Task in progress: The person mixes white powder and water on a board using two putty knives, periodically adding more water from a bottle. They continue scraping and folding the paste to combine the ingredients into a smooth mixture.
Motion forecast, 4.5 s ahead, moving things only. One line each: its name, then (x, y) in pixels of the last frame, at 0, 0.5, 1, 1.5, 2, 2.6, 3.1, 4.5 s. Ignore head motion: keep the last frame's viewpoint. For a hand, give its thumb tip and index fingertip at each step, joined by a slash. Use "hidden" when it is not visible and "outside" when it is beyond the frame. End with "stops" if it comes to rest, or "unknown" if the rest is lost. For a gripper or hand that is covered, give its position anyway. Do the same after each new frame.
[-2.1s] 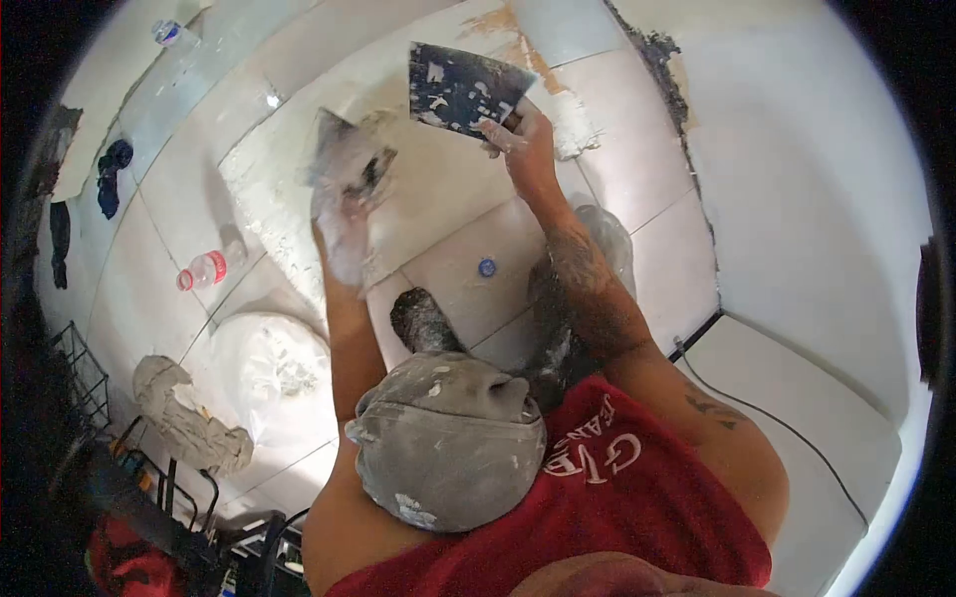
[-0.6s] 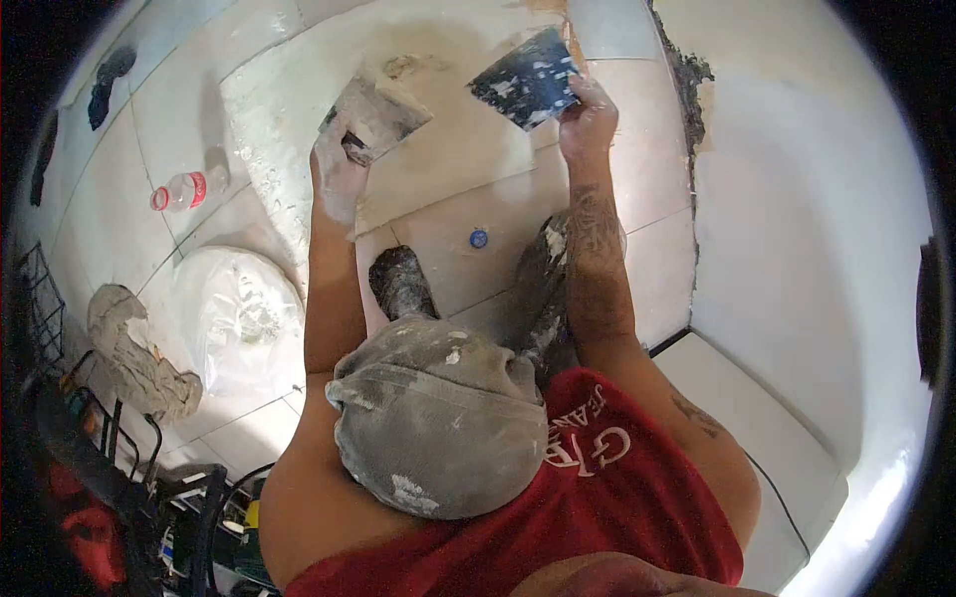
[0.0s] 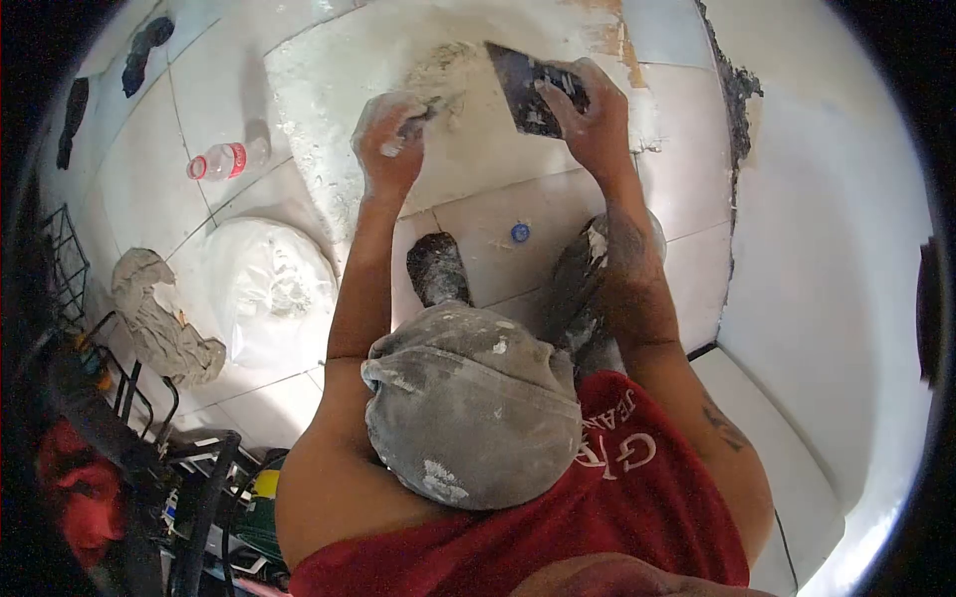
dark blue putty knife: (535, 91) (501, 127) (481, 86) (475, 116) (486, 98) (496, 83) (471, 78) (470, 75)
plaster-coated gray putty knife: (418, 116) (440, 111) (475, 140) (418, 100) (410, 108) (420, 91) (437, 105) (439, 104)
left hand: (415, 118)/(415, 107) (429, 145)/(437, 125) (458, 163)/(464, 152) (432, 135)/(439, 124) (411, 101)/(401, 94) (394, 78)/(384, 81) (407, 94)/(386, 92) (426, 104)/(403, 115)
right hand: (546, 88)/(547, 74) (551, 156)/(510, 129) (524, 99)/(481, 81) (519, 141)/(490, 115) (515, 107)/(504, 102) (511, 107)/(497, 88) (491, 104)/(474, 81) (482, 101)/(476, 82)

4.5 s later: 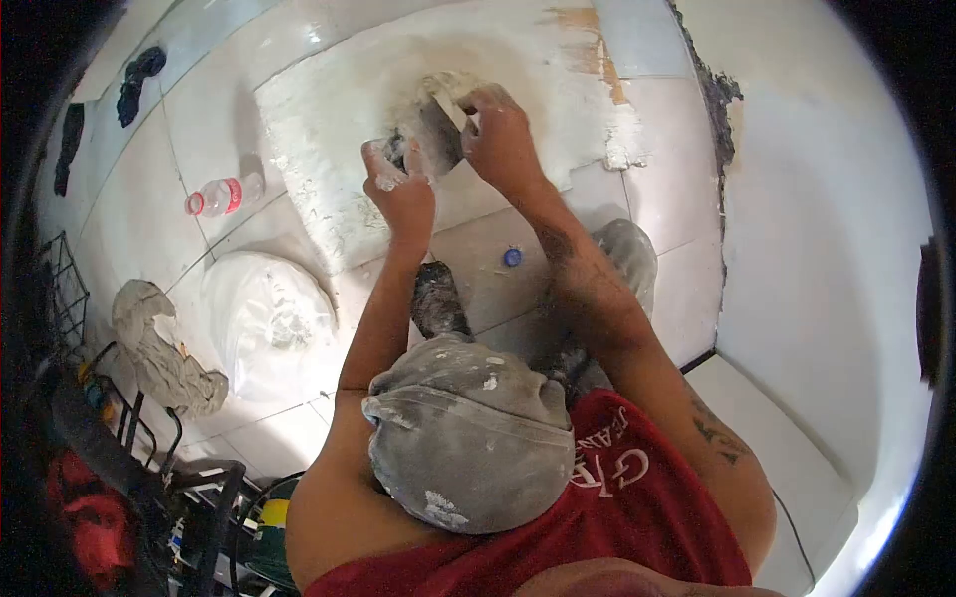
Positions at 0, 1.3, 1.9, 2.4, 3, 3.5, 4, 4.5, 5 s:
dark blue putty knife: (454, 107) (488, 125) (521, 113) (498, 154) (478, 146) (484, 115) (484, 83) (483, 87) (468, 136)
plaster-coated gray putty knife: (426, 137) (417, 126) (417, 133) (421, 135) (407, 136) (436, 151) (408, 131) (425, 141) (408, 197)
left hand: (413, 138)/(392, 150) (400, 114)/(374, 101) (405, 137)/(397, 135) (426, 174)/(427, 169) (415, 175)/(417, 164) (429, 178)/(428, 174) (402, 120)/(388, 110) (409, 119)/(393, 96) (389, 183)/(376, 173)
right hand: (468, 132)/(460, 114) (502, 148)/(481, 127) (537, 124)/(524, 108) (534, 169)/(506, 151) (508, 161)/(482, 144) (506, 120)/(485, 113) (489, 110)/(464, 104) (486, 113)/(461, 118) (493, 138)/(477, 135)

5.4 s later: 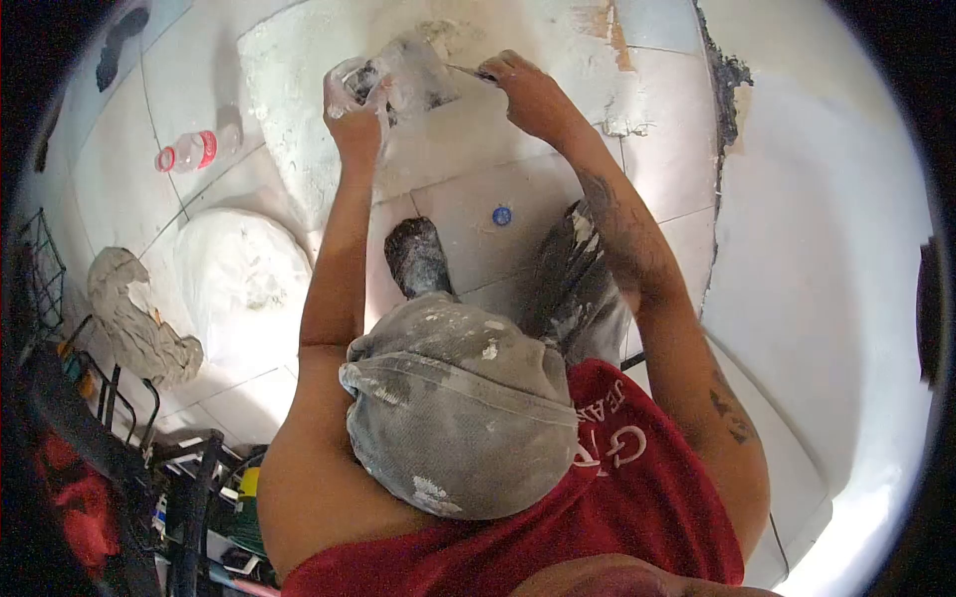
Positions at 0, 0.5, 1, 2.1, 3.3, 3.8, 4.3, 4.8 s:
dark blue putty knife: (475, 72) (484, 85) (460, 100) (451, 78) (457, 24) (448, 51) (421, 44) (475, 25)
plaster-coated gray putty knife: (406, 78) (425, 87) (458, 234) (462, 226) stops
left hand: (382, 84)/(365, 76) (402, 112)/(409, 95) (452, 223)/(441, 217) (451, 216)/(422, 186) (457, 211)/(421, 176) (453, 213)/(423, 176) (457, 216)/(428, 179) (437, 222)/(413, 189)
right hand: (515, 88)/(489, 73) (526, 96)/(488, 79) (486, 101)/(464, 94) (462, 69)/(462, 67) (463, 26)/(460, 24) (458, 48)/(458, 45) (439, 51)/(434, 45) (493, 26)/(471, 23)

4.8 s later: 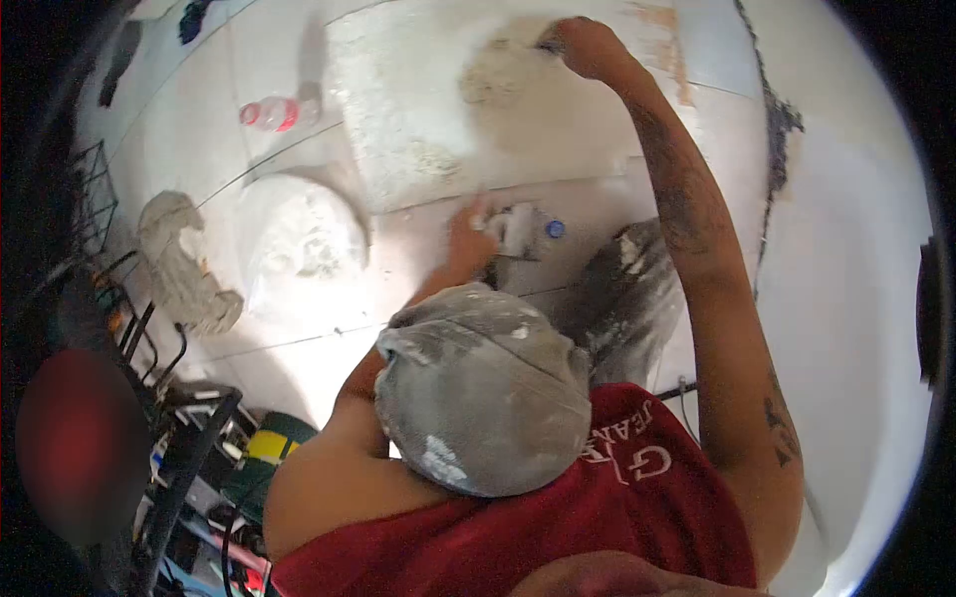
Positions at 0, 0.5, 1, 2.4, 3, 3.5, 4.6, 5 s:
dark blue putty knife: (550, 45) (512, 32) (528, 78) (567, 111) (564, 111) (564, 110) (506, 62) (503, 55)
clear plastic water bottle with red label: (279, 113) (280, 120) (345, 89) (416, 54) (413, 55) (414, 55) (285, 109) (287, 102)
left hand: (495, 223)/(476, 189) (301, 114)/(260, 118) (361, 91)/(340, 69) (406, 64)/(420, 35) (410, 65)/(426, 35) (403, 64)/(423, 34) (306, 102)/(278, 108) (330, 125)/(307, 131)
right hand: (565, 48)/(546, 42) (528, 35)/(510, 30) (551, 89)/(534, 77) (564, 93)/(573, 84) (563, 91)/(574, 82) (563, 91)/(573, 81) (504, 78)/(490, 72) (493, 73)/(491, 66)

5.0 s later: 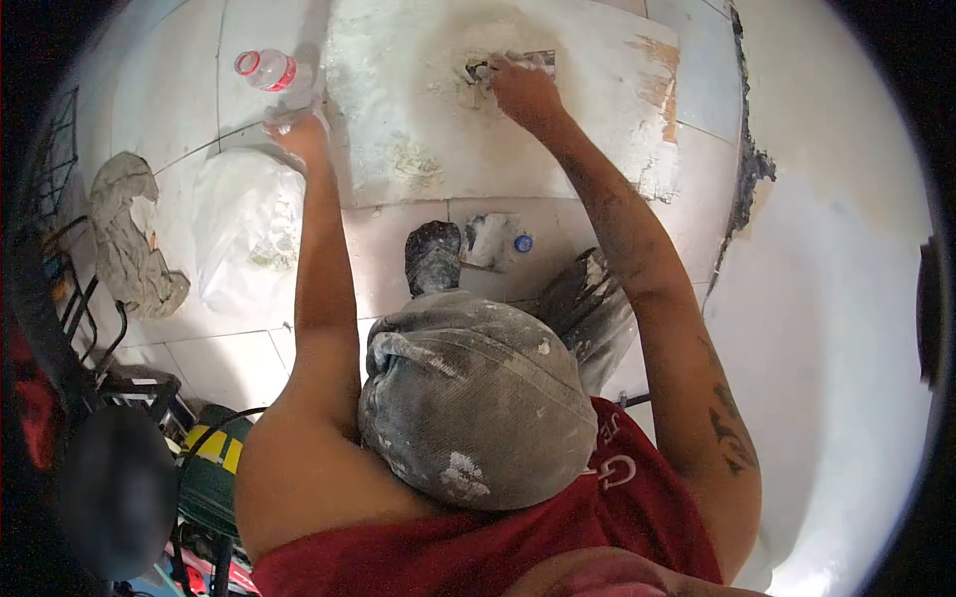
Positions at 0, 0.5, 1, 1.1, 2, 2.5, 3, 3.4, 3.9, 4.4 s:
dark blue putty knife: (512, 64) (465, 51) (507, 56) (514, 51) (445, 31) (464, 70) (492, 67) (490, 27) (513, 82) (471, 49)
left hand: (308, 103)/(283, 106) (345, 104)/(328, 104) (342, 107)/(328, 108) (342, 106)/(328, 108) (344, 102)/(326, 108) (344, 104)/(317, 110) (346, 99)/(312, 106) (348, 102)/(317, 107) (346, 98)/(316, 105) (347, 100)/(324, 106)
right hand: (498, 81)/(497, 73) (484, 60)/(470, 55) (520, 61)/(509, 57) (524, 55)/(514, 52) (452, 38)/(454, 34) (466, 69)/(475, 62) (491, 61)/(495, 60) (486, 26)/(490, 23) (526, 80)/(524, 79) (479, 44)/(486, 44)

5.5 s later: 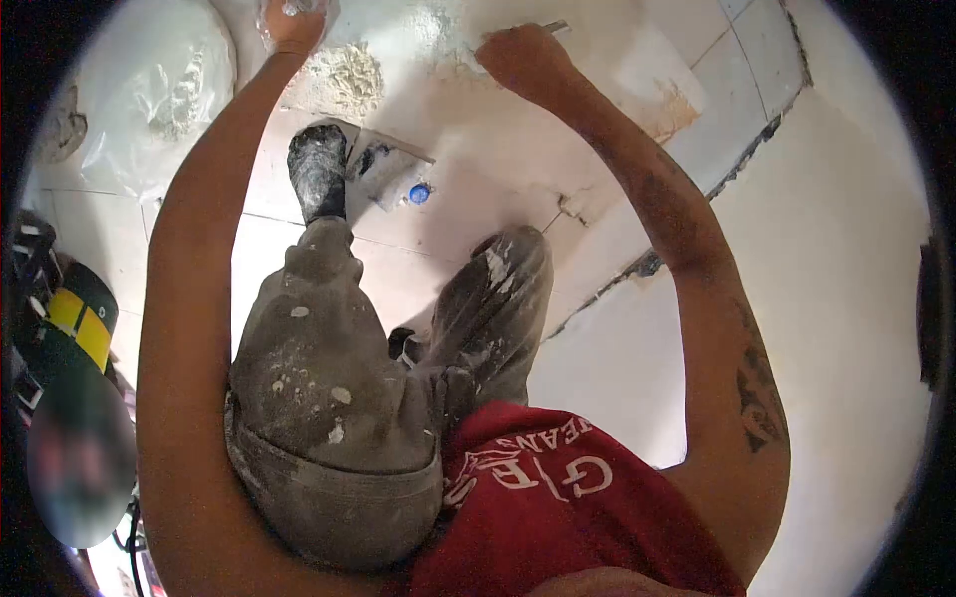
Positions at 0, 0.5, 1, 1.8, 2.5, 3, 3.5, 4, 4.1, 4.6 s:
dark blue putty knife: (523, 34) outside (531, 51) (567, 94) (536, 115) (553, 120) (571, 117) (586, 122) (580, 121) (571, 139)
plaster-coated gray putty knife: (387, 169) (387, 169) (387, 169) (403, 188) (384, 131) (446, 84) (484, 113) (458, 85) (476, 83) (505, 97)
left hand: outside (321, 6)/outside (336, 41)/(309, 13) (380, 173)/(384, 154) (366, 129)/(373, 101) (434, 76)/(448, 69) (461, 125)/(474, 125) (459, 70)/(460, 66) (468, 68)/(475, 58) (498, 70)/(517, 58)
right hand: (504, 58)/(505, 57) outside (516, 27)/(516, 21) (573, 91)/(573, 86) (560, 134)/(560, 130) (567, 129)/(575, 115) (588, 124)/(600, 116) (590, 121)/(616, 116) (575, 120)/(607, 113) (543, 142)/(571, 117)

